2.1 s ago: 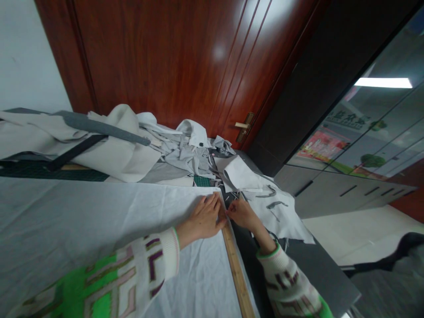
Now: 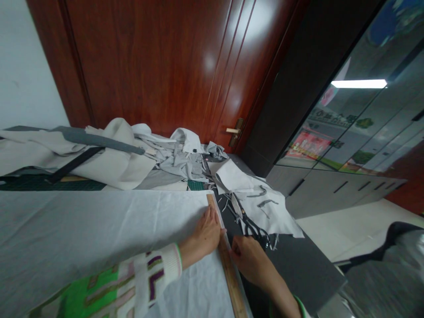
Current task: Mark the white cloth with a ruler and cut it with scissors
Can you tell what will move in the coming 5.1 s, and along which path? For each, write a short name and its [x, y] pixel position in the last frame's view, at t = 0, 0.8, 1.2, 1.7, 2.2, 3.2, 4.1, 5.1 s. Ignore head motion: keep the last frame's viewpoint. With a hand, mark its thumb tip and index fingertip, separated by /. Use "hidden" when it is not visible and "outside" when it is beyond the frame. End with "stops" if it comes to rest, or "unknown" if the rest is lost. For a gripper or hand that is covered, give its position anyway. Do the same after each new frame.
small pink tailor's chalk: [231, 250] [233, 259] [236, 268] hidden hidden hidden [246, 296] hidden
left hand: [221, 228]/[219, 213] [219, 256]/[219, 213] [220, 256]/[217, 213] [225, 276]/[225, 232] [228, 287]/[224, 228] [235, 293]/[224, 228] [233, 291]/[224, 229] [236, 295]/[224, 229]
right hand: [236, 249]/[233, 253] [238, 256]/[235, 260] [241, 266]/[239, 274] [243, 266]/[240, 272] [250, 289]/[246, 295] outside [250, 295]/[249, 305] outside

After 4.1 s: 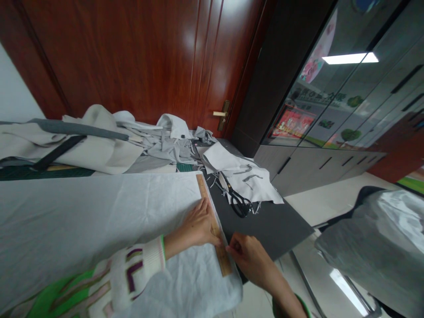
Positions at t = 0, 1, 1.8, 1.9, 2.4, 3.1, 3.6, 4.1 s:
small pink tailor's chalk: [227, 248] hidden [227, 253] [227, 249] [223, 227] [213, 208] [220, 221] [223, 205]
left hand: [218, 247]/[210, 203] [220, 249]/[210, 203] [216, 247]/[209, 203] [215, 247]/[210, 202] [218, 249]/[210, 203] [221, 247]/[209, 206] [221, 248]/[209, 204] [214, 244]/[212, 217]
right hand: [231, 247]/[230, 254] [242, 273]/[238, 279] [232, 252]/[230, 257] [231, 248]/[229, 253] [225, 226]/[225, 231] [216, 208]/[215, 211] [223, 219]/[224, 224] [223, 203]/[225, 211]

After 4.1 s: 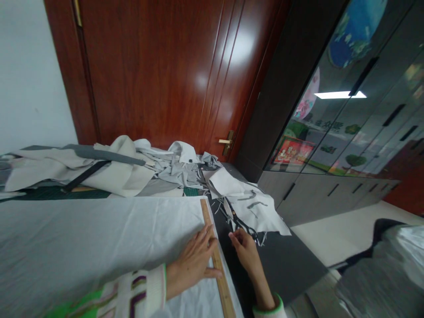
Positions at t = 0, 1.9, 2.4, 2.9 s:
small pink tailor's chalk: [231, 234] [173, 194] stops
left hand: [220, 280]/[218, 247] [212, 280]/[213, 244] [212, 273]/[213, 243] [211, 270]/[213, 241]
right hand: [230, 231]/[232, 240] [189, 205]/[188, 207] unknown

